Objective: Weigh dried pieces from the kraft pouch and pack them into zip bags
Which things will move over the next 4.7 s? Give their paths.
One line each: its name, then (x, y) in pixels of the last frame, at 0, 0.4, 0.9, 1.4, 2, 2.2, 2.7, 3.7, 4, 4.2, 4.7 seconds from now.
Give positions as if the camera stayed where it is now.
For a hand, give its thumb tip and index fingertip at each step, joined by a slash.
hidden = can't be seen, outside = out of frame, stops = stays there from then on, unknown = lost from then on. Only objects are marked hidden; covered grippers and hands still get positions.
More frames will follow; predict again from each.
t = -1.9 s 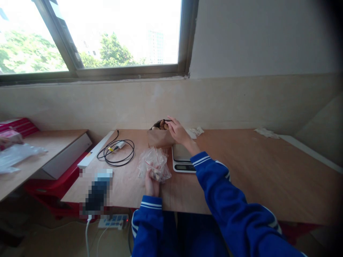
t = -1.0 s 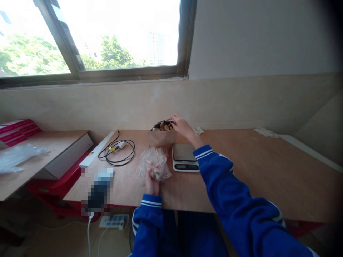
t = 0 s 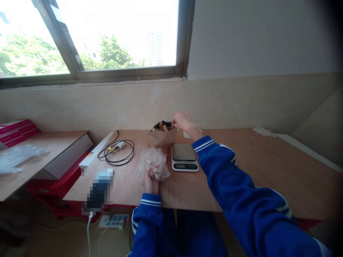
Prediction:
kraft paper pouch with red label: (163, 136) (161, 135) (163, 142) (163, 142) (163, 142) (160, 143) (163, 143) (162, 145) (160, 141) (159, 138) (159, 130)
right hand: (174, 123)/(173, 126) (169, 119)/(167, 119) (156, 170)/(158, 172) unknown

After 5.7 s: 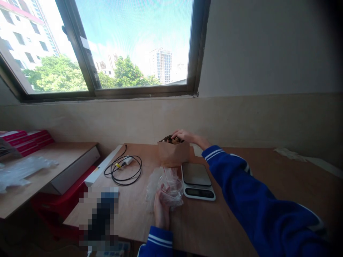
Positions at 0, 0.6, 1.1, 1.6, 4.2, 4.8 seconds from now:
kraft paper pouch with red label: (173, 152) (172, 153) (172, 154) (171, 151) (172, 178) (172, 178)
right hand: (175, 136)/(172, 140) (170, 140)/(169, 138) (173, 141)/(170, 139) (170, 148)/(172, 134) (216, 191)/(210, 190) outside

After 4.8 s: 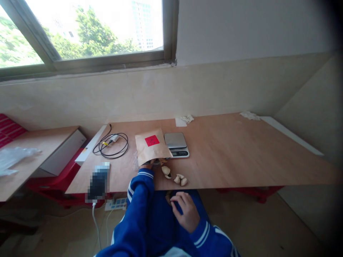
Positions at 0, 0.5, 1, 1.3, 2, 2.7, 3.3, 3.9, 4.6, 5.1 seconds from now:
kraft paper pouch with red label: (152, 148) (152, 148) (154, 142) (155, 138) (149, 128) (147, 130) stops
handful of pale dried slices: (175, 176) (175, 176) (175, 176) (164, 171) (165, 169) (158, 111) (136, 118) (141, 123) (139, 122) (145, 121)
brownish dried slice: (169, 197) (171, 200) (173, 168) (171, 169) hidden hidden hidden hidden hidden hidden
right hand: (174, 202)/(171, 195) (175, 206)/(167, 194) (178, 176)/(169, 167) (165, 178)/(163, 168) (168, 173)/(166, 167) (160, 118)/(160, 112) (138, 123)/(136, 118) (137, 126)/(140, 123) (135, 114)/(135, 113) (138, 111)/(135, 105)

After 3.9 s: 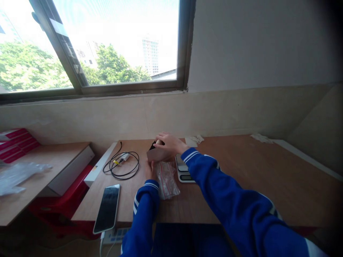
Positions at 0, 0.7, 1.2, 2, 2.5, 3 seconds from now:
kraft paper pouch with red label: (159, 152) (158, 151) (160, 150) (159, 147) (154, 147) hidden
right hand: (155, 145)/(157, 143) (153, 134)/(153, 133) (157, 131)/(154, 126) unknown

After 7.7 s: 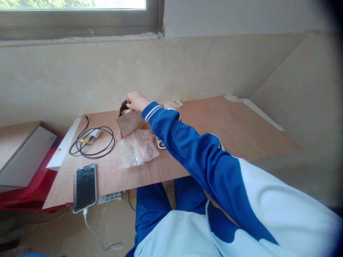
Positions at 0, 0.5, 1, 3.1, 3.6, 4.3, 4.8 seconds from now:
kraft paper pouch with red label: (130, 121) (132, 121) (132, 119) (136, 115) (136, 114) (134, 119) (135, 121)
pale oval dried slice: hidden hidden (127, 101) (167, 126) stops
right hand: (129, 104)/(129, 103) (125, 115)/(126, 112) (129, 105)/(128, 98) unknown

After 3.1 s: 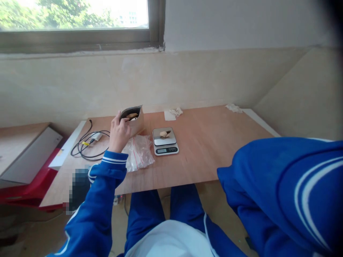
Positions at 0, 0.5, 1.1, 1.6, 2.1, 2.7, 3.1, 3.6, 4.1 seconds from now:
small bunch of tan dried slices: hidden hidden hidden hidden (135, 122) (166, 137) (167, 139) stops
thin tan dried slice: hidden hidden hidden hidden hidden hidden hidden (130, 108) (156, 128)
left hand: (129, 126)/(131, 120) (127, 123)/(127, 116) (125, 122)/(125, 119) (125, 124)/(125, 122) (127, 125)/(127, 123) (123, 119)/(129, 113) unknown

